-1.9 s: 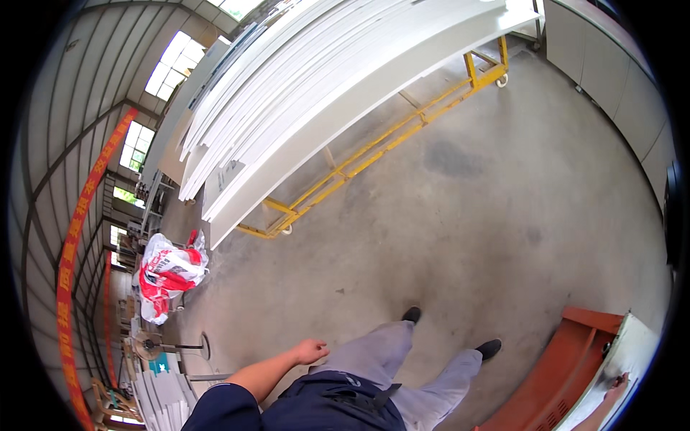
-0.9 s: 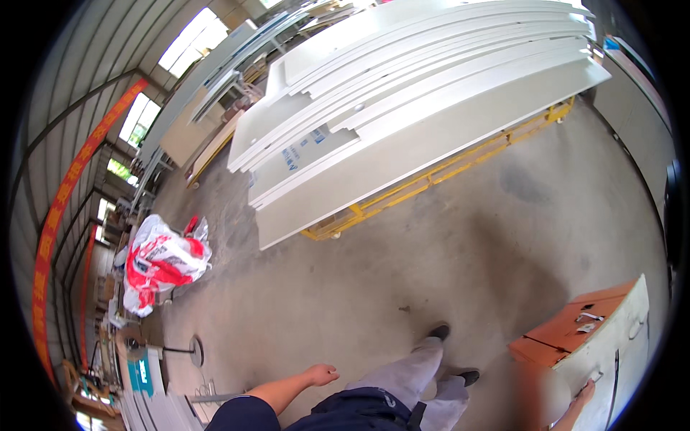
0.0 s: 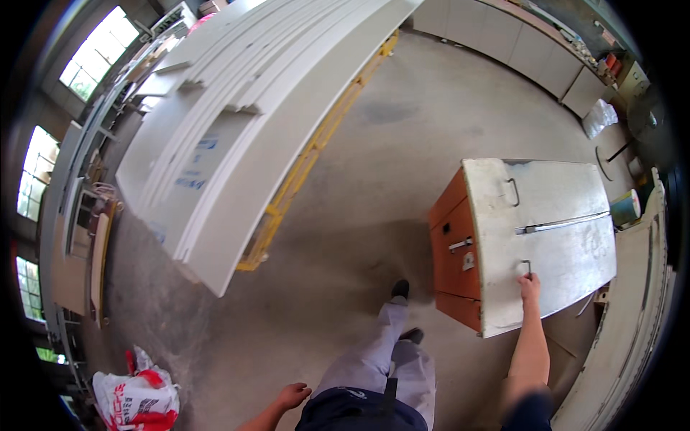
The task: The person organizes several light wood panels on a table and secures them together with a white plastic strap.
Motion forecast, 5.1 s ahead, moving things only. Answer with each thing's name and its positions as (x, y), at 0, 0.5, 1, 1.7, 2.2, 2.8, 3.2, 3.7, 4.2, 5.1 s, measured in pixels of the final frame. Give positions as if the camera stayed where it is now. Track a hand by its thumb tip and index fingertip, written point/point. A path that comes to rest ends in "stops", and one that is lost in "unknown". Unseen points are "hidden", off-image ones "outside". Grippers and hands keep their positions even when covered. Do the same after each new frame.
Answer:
orange strapping machine with metal top: (523, 239) (514, 264) (524, 267) (536, 266) (517, 286) (451, 296) (387, 291) (299, 270) (250, 249) (203, 233)
left hand: (306, 390)/(303, 388) (268, 373)/(268, 377) (311, 299)/(309, 294) (482, 237)/(500, 229) (473, 236)/(492, 230) (397, 226)/(419, 223) (351, 210)/(367, 210) (269, 187)/(270, 185) (219, 180)/(220, 179) (153, 174)/(156, 175)
right hand: (519, 278)/(522, 280) (529, 308)/(528, 311) (517, 311)/(516, 313) (504, 303)/(504, 304) (478, 310)/(482, 311) (389, 306)/(394, 309) (315, 285)/(321, 292) (228, 253)/(232, 256) (181, 232)/(182, 235) (135, 223)/(134, 224)

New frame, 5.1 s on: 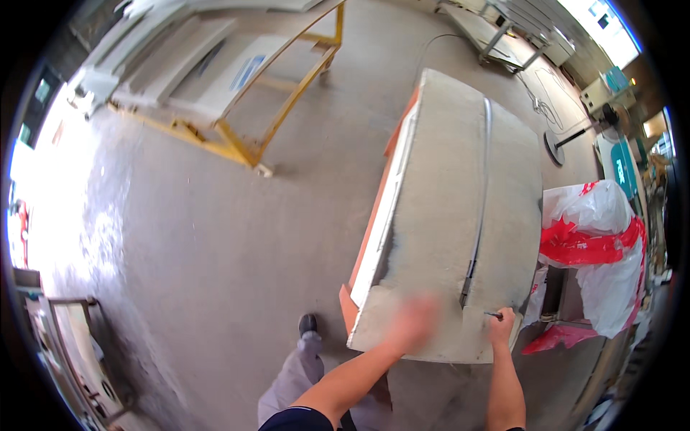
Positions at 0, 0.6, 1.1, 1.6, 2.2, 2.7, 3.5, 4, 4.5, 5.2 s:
orange strapping machine with metal top: (453, 215) (435, 266) (426, 280) stops
left hand: (427, 317)/(432, 300) (412, 404)/(418, 384) (365, 274)/(364, 261) (334, 228)/(341, 222) (259, 388)/(256, 382) outside outside outside outside outside
right hand: (495, 319)/(498, 319) (412, 322)/(428, 305) (400, 324)/(419, 306) (385, 328)/(404, 310) (399, 325)/(411, 307) (477, 354)/(478, 346) (356, 409)/(362, 394) (235, 358)/(237, 353) (104, 343)/(105, 339) (117, 398)/(119, 396)

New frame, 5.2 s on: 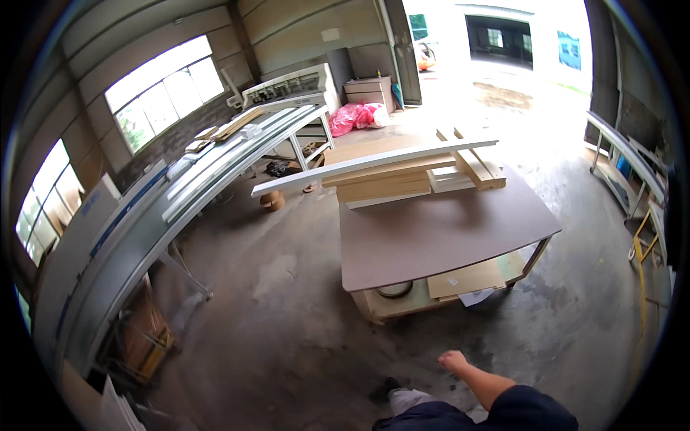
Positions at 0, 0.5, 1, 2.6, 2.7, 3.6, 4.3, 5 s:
large light wood panel: (375, 151) (375, 151) (375, 151) (375, 151) (375, 151) (330, 171) (314, 188) (319, 250)
left hand: outside (245, 382)/(247, 385) (248, 235)/(246, 223) (299, 269)/(302, 260) (305, 254)/(306, 250) (296, 220)/(301, 224) (277, 209)/(282, 217) (284, 250)/(283, 260)
right hand: (423, 367)/(423, 368) (310, 259)/(311, 260) (313, 214)/(315, 219) (349, 275)/(351, 284) (348, 280)/(350, 287) (343, 230)/(347, 236) (356, 232)/(361, 236) (346, 337)/(357, 336)

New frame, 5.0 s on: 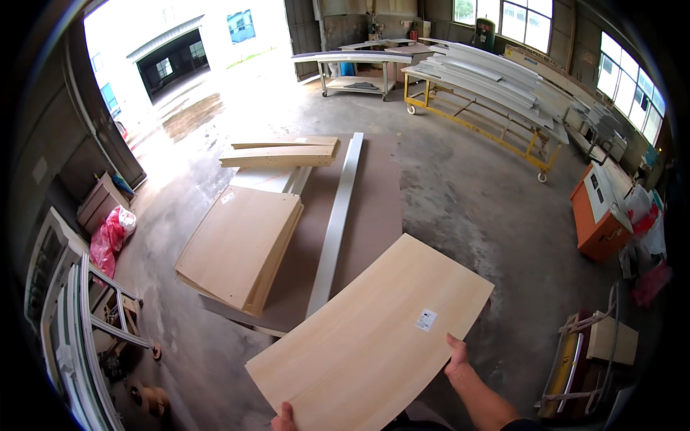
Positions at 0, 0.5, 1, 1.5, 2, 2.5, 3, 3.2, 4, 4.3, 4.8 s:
large light wood panel: (372, 339) (403, 272) (400, 228) (385, 223) (382, 220) (387, 242) (387, 219) (387, 212) (375, 206) (374, 212) (382, 214)
narrow light wood slat: (276, 154) (276, 154) (276, 154) (276, 154) (276, 154) (278, 166) (326, 170) (392, 219) (420, 232) (424, 236) (427, 235)
narrow light wood slat: (286, 143) (286, 143) (286, 143) (286, 143) (286, 143) (286, 143) (286, 143) (286, 143) (294, 143) (290, 149) (310, 144)
left hand: (284, 404)/(293, 409) (356, 385)/(365, 392) (392, 324)/(398, 337) (430, 303)/(433, 312) (423, 286)/(410, 285) (461, 256)/(461, 259) (434, 254)/(430, 258) (434, 260)/(426, 262) (413, 251)/(430, 271) (416, 254)/(442, 273) (415, 253)/(441, 271)
right hand: (447, 335)/(438, 329) (452, 265)/(444, 266) (437, 211)/(430, 217) (422, 228)/(424, 239) (325, 167)/(318, 158) (290, 179)/(281, 164) (378, 158)/(360, 159) (409, 184)/(395, 189) (314, 154)/(306, 143) (306, 161)/(296, 147) (362, 142)/(345, 136)

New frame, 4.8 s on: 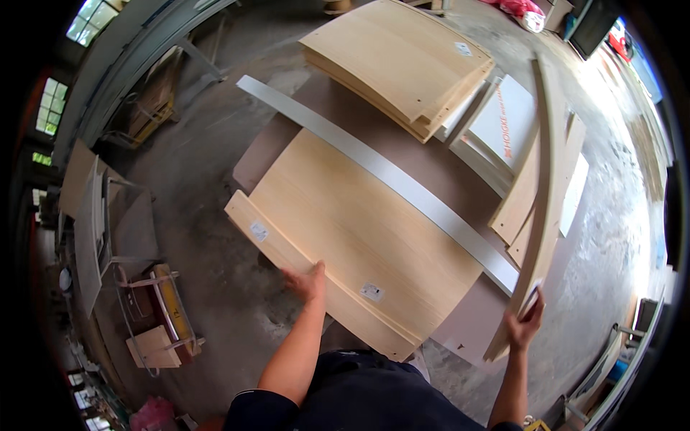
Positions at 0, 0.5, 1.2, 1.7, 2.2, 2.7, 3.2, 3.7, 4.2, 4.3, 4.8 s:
large light wood panel: (356, 237) (362, 231) (367, 230) (361, 231) (364, 222) (362, 227) (362, 226) (359, 225) (361, 235) stops
narrow light wood slat: (548, 210) (327, 250) (331, 255) stops
narrow light wood slat: (563, 172) (563, 172) (561, 191) (567, 202) (353, 228) stops
narrow light wood slat: (520, 194) (520, 194) (520, 194) (520, 194) (520, 194) (535, 165) (541, 191) (407, 209) (379, 205) stops
left hand: (318, 263)/(280, 270) (306, 271)/(306, 271) (307, 272)/(316, 269) (310, 275)/(312, 277) (314, 274)/(312, 271) (316, 276)/(304, 273) (315, 276)/(301, 274) (312, 278)/(308, 279) (337, 297)/(334, 294) (338, 296)/(335, 293) (341, 295)/(339, 293)
right hand: (513, 309)/(539, 286) (389, 315)/(387, 286) (542, 225)/(542, 232) (540, 300)/(532, 309) (436, 280)/(444, 278) (510, 190)/(541, 183) (522, 254)/(540, 232) (460, 292)/(461, 262) (435, 267)/(441, 233) (438, 262)/(443, 230) (434, 263)/(431, 230)

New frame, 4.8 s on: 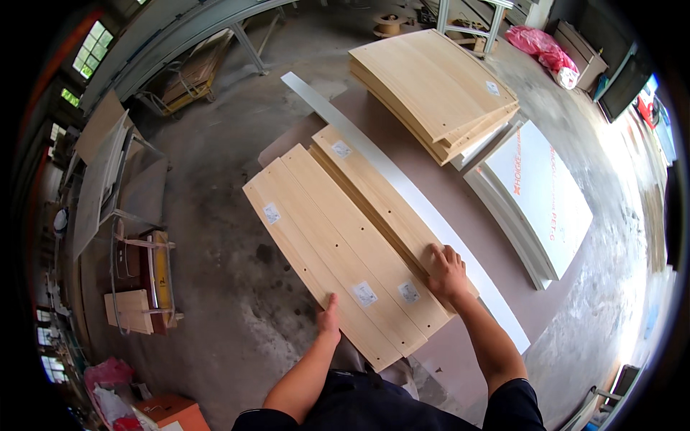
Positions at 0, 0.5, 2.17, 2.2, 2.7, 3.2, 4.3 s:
large light wood panel: (364, 242) (354, 245) (295, 263) (295, 259) (172, 325) (160, 401) outside
narrow light wood slat: (308, 267) (309, 268) (265, 290) (266, 288) (178, 357) (178, 425) outside
narrow light wood slat: (332, 249) (335, 250) (283, 271) (281, 270) (183, 330) (169, 407) outside
narrow light wood slat: (357, 234) (356, 238) (294, 256) (291, 256) (169, 319) (149, 398) outside
narrow light wood slat: (390, 210) (384, 212) (326, 233) (321, 228) (162, 298) (138, 379) outside
left hand: (333, 296)/(331, 296) (334, 298)/(336, 296) (259, 301)/(271, 298) (256, 301)/(267, 299) (179, 370)/(190, 365) (176, 428)/(187, 425) outside
right hand: (430, 281)/(433, 248) (427, 289)/(434, 260) (349, 231)/(349, 236) (345, 229)/(344, 232) (179, 283)/(189, 284) (145, 366)/(152, 363) outside

